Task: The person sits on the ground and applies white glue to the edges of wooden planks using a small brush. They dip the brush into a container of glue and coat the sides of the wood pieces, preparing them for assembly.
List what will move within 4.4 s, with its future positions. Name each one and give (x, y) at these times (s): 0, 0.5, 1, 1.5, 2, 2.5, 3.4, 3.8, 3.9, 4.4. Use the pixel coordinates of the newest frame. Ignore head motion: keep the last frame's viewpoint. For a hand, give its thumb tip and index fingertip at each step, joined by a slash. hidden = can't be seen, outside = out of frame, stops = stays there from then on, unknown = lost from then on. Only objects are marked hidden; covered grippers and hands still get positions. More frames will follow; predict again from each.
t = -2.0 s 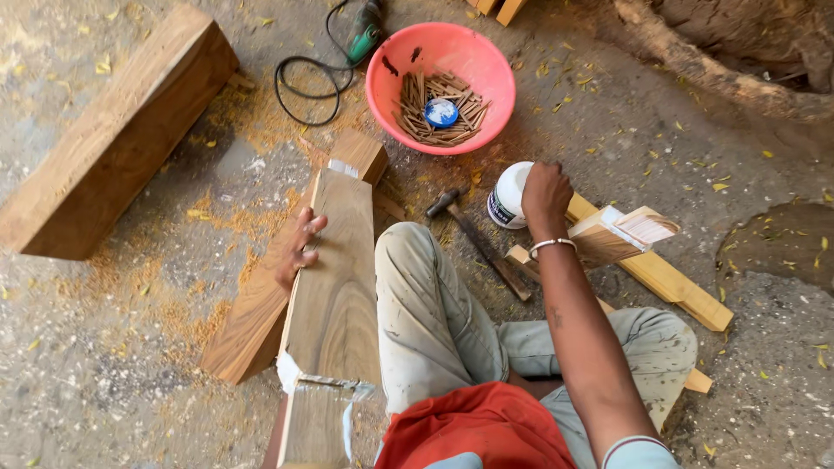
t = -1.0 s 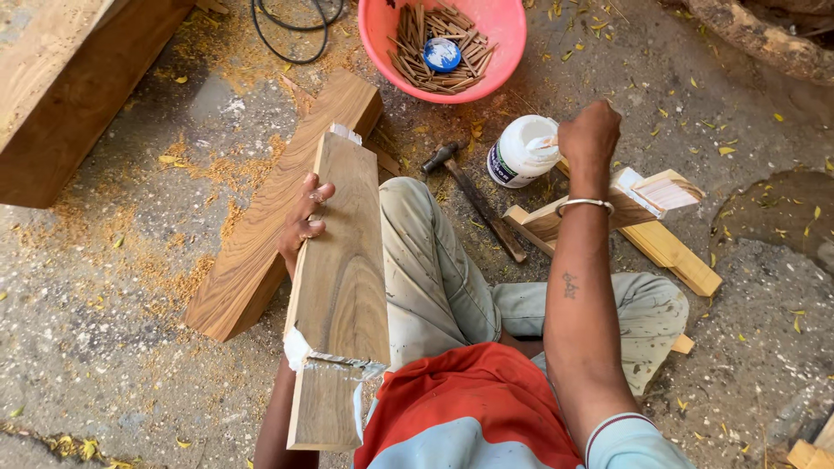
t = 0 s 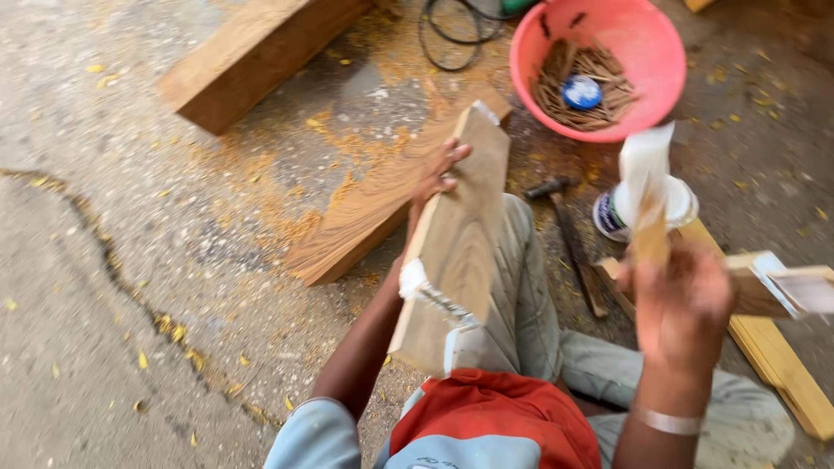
flat wooden glue spreader stick: (648, 215) (516, 348) (503, 349) (508, 332) (514, 340) (721, 299) (657, 195) (706, 194) (670, 208) (755, 144)
wooden plank with tenon ends: (456, 234) (474, 235) (474, 238) (479, 237) (482, 234) (495, 171) (501, 205) stops
left hand: (474, 226)/(454, 186) (486, 229)/(470, 185) (484, 224)/(474, 183) (495, 226)/(479, 180) (496, 227)/(479, 177) (482, 220)/(453, 137) (499, 259)/(471, 163) (502, 261)/(473, 165) stops
right hand: (649, 269)/(659, 247) (562, 389)/(552, 354) (546, 400)/(528, 362) (555, 379)/(537, 343) (570, 394)/(551, 360) (710, 361)/(729, 334) (668, 240)/(651, 214) (706, 232)/(704, 202) (691, 238)/(688, 213) (730, 218)/(736, 183)

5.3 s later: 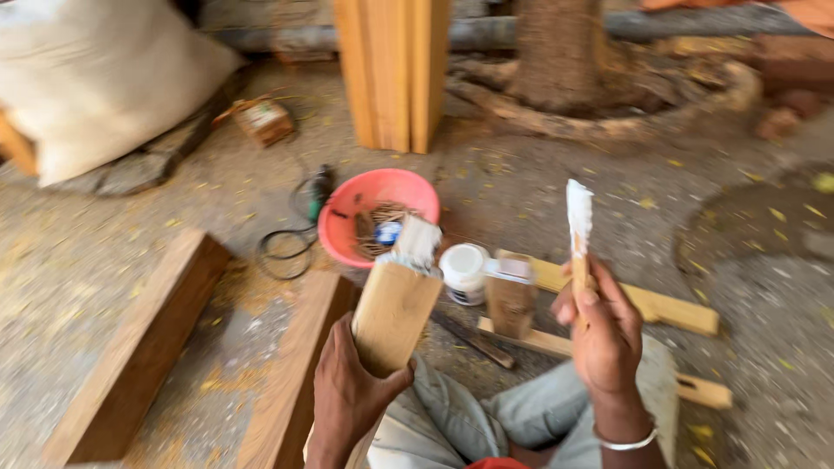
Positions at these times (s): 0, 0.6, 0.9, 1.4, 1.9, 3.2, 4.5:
flat wooden glue spreader stick: (580, 254) outside outside (794, 324) outside (748, 350) outside
wooden plank with tenon ends: (386, 332) (608, 330) (586, 319) (539, 312) (539, 310) (573, 354) (723, 308)
left hand: (411, 364)/(359, 314) (623, 367)/(617, 296) (600, 346)/(612, 290) (555, 324)/(572, 275) (561, 337)/(560, 275) (586, 413)/(564, 300) (710, 361)/(687, 293)
right hand: (581, 297)/(574, 258) outside outside (803, 379)/(812, 347) outside (770, 384)/(776, 359) (772, 378)/(797, 379)

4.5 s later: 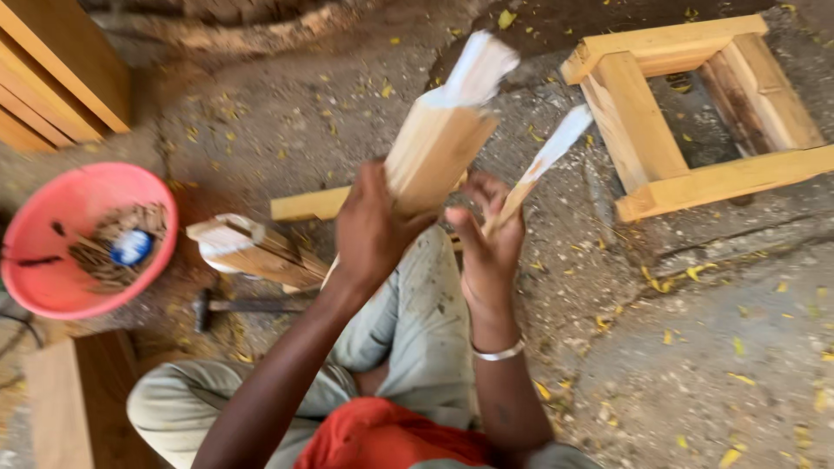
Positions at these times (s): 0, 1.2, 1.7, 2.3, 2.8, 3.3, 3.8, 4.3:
flat wooden glue spreader stick: (532, 176) (598, 206) (594, 207) (572, 204) (566, 198) (560, 203) (558, 206) (548, 208)
wooden plank with tenon ends: (417, 169) (533, 202) (533, 207) (518, 202) (515, 195) (511, 199) (513, 198) (506, 196)
left hand: (436, 220)/(391, 168) (319, 292)/(249, 263) (332, 291)/(264, 273) (331, 318)/(270, 291) (324, 328)/(269, 308) stops
right hand: (460, 216)/(485, 203) (508, 199)/(573, 191) (509, 202)/(570, 194) (491, 199)/(557, 188) (490, 195)/(552, 185) (488, 197)/(547, 187) stops

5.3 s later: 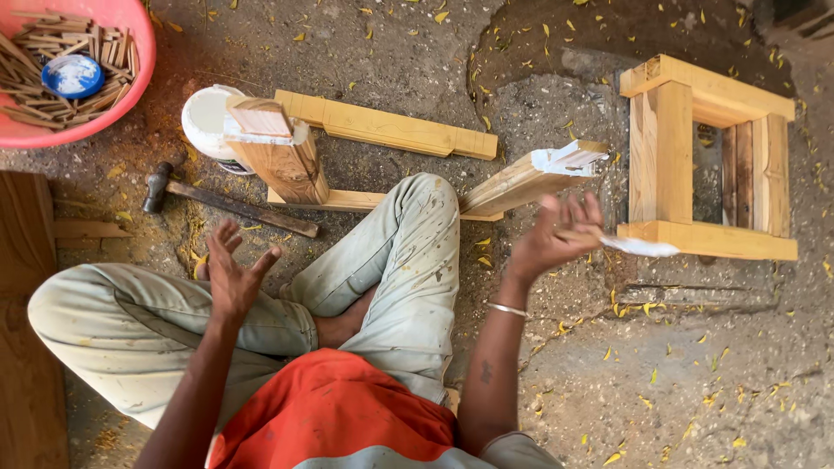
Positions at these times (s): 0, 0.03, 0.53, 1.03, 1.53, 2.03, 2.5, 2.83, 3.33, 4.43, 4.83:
flat wooden glue spreader stick: (612, 242) (622, 251) (390, 94) (360, 70) outside (488, 49) (387, 154) (397, 182) (361, 192) (596, 172) (613, 178)
wooden plank with tenon ends: (524, 182) (524, 182) (524, 182) (524, 182) (524, 182) (524, 182) (524, 182) (524, 182) (524, 182) (553, 146) (563, 145)
long yellow beam with mortise slots: (384, 128) (384, 128) (384, 128) (393, 114) outside (485, 40) (454, 79) (453, 97) (432, 107) (438, 89) (445, 90)
left hand: (280, 251)/(227, 222) (277, 252)/(228, 225) (262, 255)/(242, 238) (257, 241)/(241, 227) (228, 227)/(214, 212) (253, 179)/(155, 113) (310, 155)/(195, 87) (295, 153)/(206, 100) (263, 175)/(211, 124) (477, 117)/(465, 55) (481, 121)/(461, 65)
right hand: (543, 196)/(585, 203) (555, 202)/(588, 206) (368, 129)/(400, 138) (376, 132)/(385, 89) outside (434, 101)/(492, 12) (411, 104)/(424, 105) (403, 130)/(433, 126) (399, 138)/(421, 121) (523, 136)/(587, 144) (533, 135)/(590, 147)

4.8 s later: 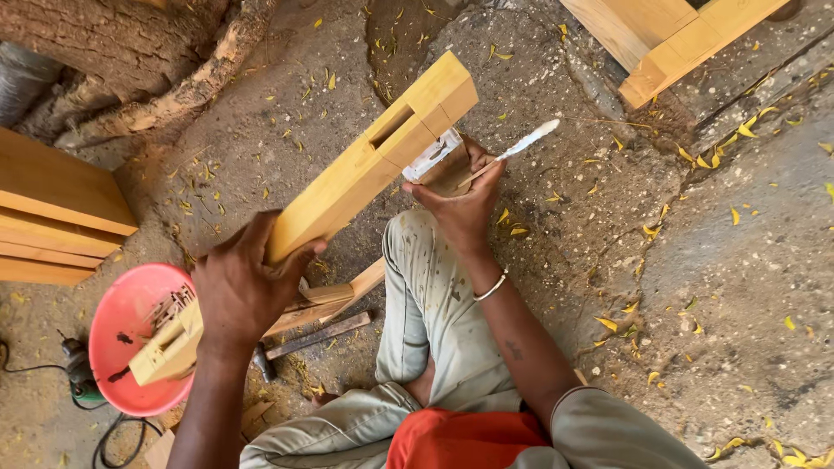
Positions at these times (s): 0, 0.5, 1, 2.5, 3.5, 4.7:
flat wooden glue spreader stick: (506, 154) (536, 58) (490, 58) (554, 84) (547, 89) (409, 48)
wooden plank with tenon ends: (440, 165) (445, 198) stops
long yellow beam with mortise slots: (313, 219) (317, 218) (316, 220) (329, 282) (322, 274) (320, 278)
left hand: (323, 247)/(279, 224) (323, 246)/(281, 230) (322, 245)/(277, 232) (339, 326)/(319, 290) (339, 315)/(305, 281) (364, 272)/(317, 248)
right hand: (403, 186)/(465, 145) (504, 78)/(492, 89) (473, 81)/(462, 93) (479, 126)/(524, 125) (479, 129)/(509, 128) (428, 103)/(462, 89)

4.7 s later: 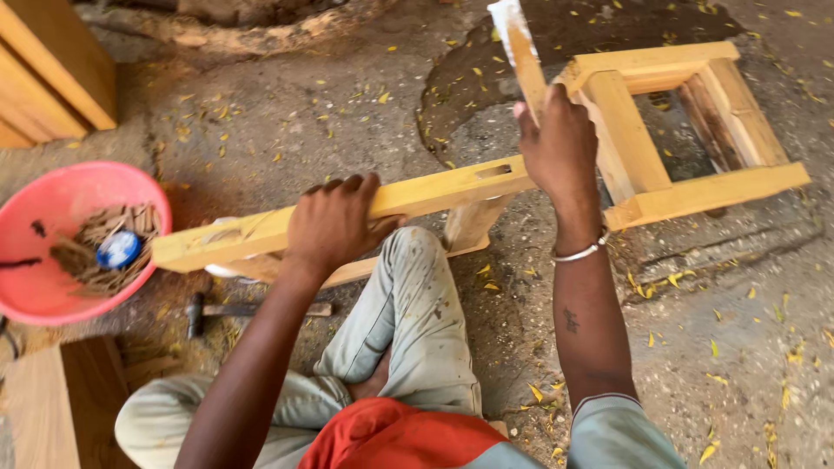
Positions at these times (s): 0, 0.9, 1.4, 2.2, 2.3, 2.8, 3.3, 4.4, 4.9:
flat wooden glue spreader stick: (524, 63) (525, 237) (597, 230) (581, 194) (573, 180) hidden hidden (576, 129) (569, 128)
wooden plank with tenon ends: (474, 221) (474, 232) (485, 237) stops
long yellow beam with mortise slots: (358, 211) (371, 207) (364, 211) (393, 215) (399, 215) (424, 216) (421, 205) (403, 211) (411, 200)
left hand: (404, 220)/(367, 185) (409, 223)/(375, 198) (406, 225)/(377, 195) (421, 234)/(398, 193) (427, 235)/(405, 193) (349, 289)/(282, 270) (347, 289)/(273, 285) (276, 309)/(262, 264) (272, 332)/(263, 326)
right hand: (517, 108)/(544, 110) (499, 236)/(491, 228) (551, 226)/(539, 221) (552, 204)/(553, 181) (546, 206)/(550, 182) (584, 157)/(568, 156) (570, 132)/(553, 139) (559, 134)/(556, 127) (555, 127)/(552, 139)

